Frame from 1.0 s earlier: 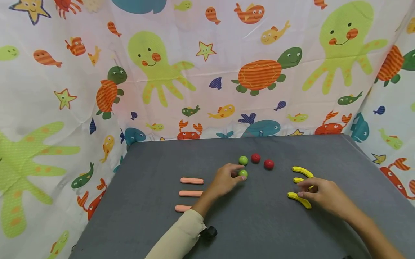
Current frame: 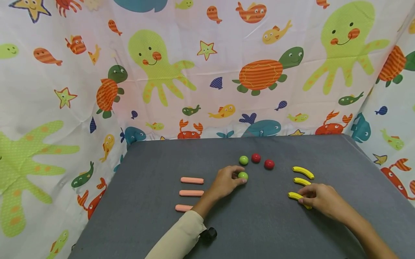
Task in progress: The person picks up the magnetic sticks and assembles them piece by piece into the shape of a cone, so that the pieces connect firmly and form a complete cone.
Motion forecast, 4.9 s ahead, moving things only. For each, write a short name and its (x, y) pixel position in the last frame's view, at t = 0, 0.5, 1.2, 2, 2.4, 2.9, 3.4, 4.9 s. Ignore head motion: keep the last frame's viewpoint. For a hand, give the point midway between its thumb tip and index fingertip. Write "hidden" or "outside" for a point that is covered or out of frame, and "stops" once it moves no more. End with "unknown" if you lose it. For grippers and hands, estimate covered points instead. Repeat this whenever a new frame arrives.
green magnetic ball: (243, 176) (240, 177) (244, 182) (248, 186) (248, 188) (249, 190) (250, 191) (255, 192)
curved yellow magnetic stick: (301, 199) (297, 194) (283, 191) (268, 192) (266, 196) (264, 197) (264, 199) (254, 208)
left hand: (246, 174) (245, 175) (247, 180) (252, 185) (252, 188) (253, 189) (252, 190) (252, 212)
right hand: (298, 197) (293, 193) (280, 190) (266, 192) (263, 195) (262, 197) (262, 199) (252, 192)

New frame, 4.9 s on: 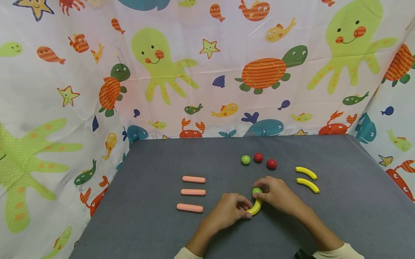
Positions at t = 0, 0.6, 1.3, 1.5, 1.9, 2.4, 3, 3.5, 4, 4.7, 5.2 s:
green magnetic ball: (257, 192) (259, 195) (261, 199) (262, 200) (262, 200) (262, 201) stops
curved yellow magnetic stick: (255, 208) (248, 202) (249, 203) (251, 203) hidden hidden hidden hidden hidden hidden hidden
curved yellow magnetic stick: (309, 184) (309, 184) (309, 184) (309, 184) (309, 184) (309, 184) (308, 187) (306, 186) (294, 184) (277, 189) (271, 191)
left hand: (253, 211) (243, 199) (249, 191) (258, 191) (262, 194) (263, 199) stops
right hand: (254, 191) (260, 195) (263, 193) (268, 183) (281, 173) (297, 176) (301, 180) (301, 182) (290, 179) (273, 183) (269, 184)

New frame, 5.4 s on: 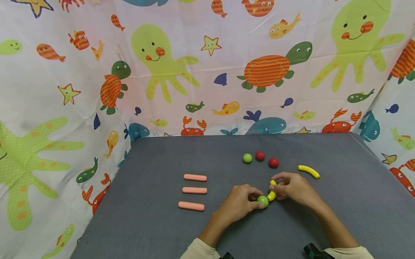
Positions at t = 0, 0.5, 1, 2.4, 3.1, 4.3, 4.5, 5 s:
green magnetic ball: (263, 201) (263, 201) (265, 199) (278, 198) stops
curved yellow magnetic stick: hidden hidden (250, 202) (274, 214) stops
left hand: (265, 200) (264, 199) (249, 199) (268, 218) (267, 206) (249, 154) (251, 155) (252, 159)

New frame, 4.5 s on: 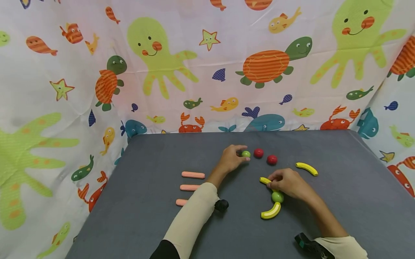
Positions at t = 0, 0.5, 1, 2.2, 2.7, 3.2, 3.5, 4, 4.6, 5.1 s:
green magnetic ball: (278, 196) (277, 196) (278, 196) (275, 197) (275, 197) (275, 197) (274, 197) (275, 197) (275, 201) (268, 205)
green magnetic ball: (246, 155) (245, 157) (244, 156) (248, 171) (254, 176) (254, 177) (254, 177) (254, 177) (256, 178) (264, 180)
curved yellow magnetic stick: (272, 212) (273, 212) (272, 212) (268, 212) (268, 212) (268, 212) (268, 212) (269, 212) (267, 214) (253, 210)
curved yellow magnetic stick: (269, 183) (269, 183) (270, 183) (269, 182) (269, 182) (268, 182) (269, 184) (271, 187) (271, 189) (274, 193)
left hand: (249, 153) (251, 156) (248, 155) (252, 170) (257, 175) (256, 174) (256, 179) (268, 206) (265, 212) (251, 203)
right hand: (269, 184) (269, 184) (269, 184) (266, 181) (266, 181) (265, 181) (262, 177) (256, 175) (255, 176) (260, 178)

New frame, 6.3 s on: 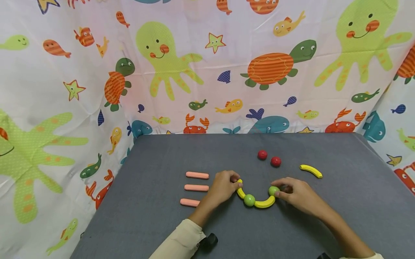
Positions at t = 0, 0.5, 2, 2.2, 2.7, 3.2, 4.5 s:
green magnetic ball: (249, 200) (241, 194) hidden hidden (232, 189) stops
green magnetic ball: (274, 191) (269, 195) (264, 198) stops
curved yellow magnetic stick: (240, 190) (237, 183) (234, 177) stops
curved yellow magnetic stick: (265, 204) (256, 203) (255, 204) (255, 204) hidden hidden hidden
curved yellow magnetic stick: (312, 170) (312, 170) (312, 170) (312, 170) (312, 170) (310, 170) (299, 180)
left hand: (242, 181) (241, 175) (262, 190) (264, 192) (266, 195) stops
right hand: (272, 189) (267, 193) (279, 167) (285, 162) (298, 161) (301, 166) (294, 176)

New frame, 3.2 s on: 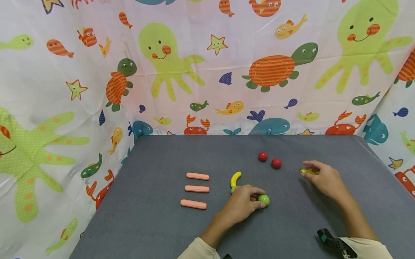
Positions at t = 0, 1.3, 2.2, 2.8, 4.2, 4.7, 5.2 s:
green magnetic ball: (233, 190) (233, 190) (233, 190) (233, 190) (238, 193) (246, 202) (254, 209)
green magnetic ball: (264, 200) (264, 201) (264, 201) (264, 201) (266, 202) (275, 202) (279, 199)
curved yellow magnetic stick: (234, 178) (234, 179) (235, 178) (234, 179) (235, 180) (239, 189) (243, 198)
curved yellow magnetic stick: hidden hidden hidden hidden (251, 205) (262, 210) (270, 212)
curved yellow magnetic stick: (311, 172) (300, 182) (277, 188) (273, 191) (274, 190) (276, 187) (273, 184)
left hand: (267, 199) (266, 199) (266, 199) (266, 200) (237, 178) (243, 185) (245, 189)
right hand: (301, 168) (295, 178) (274, 182) (270, 184) (270, 184) (273, 183) (273, 182)

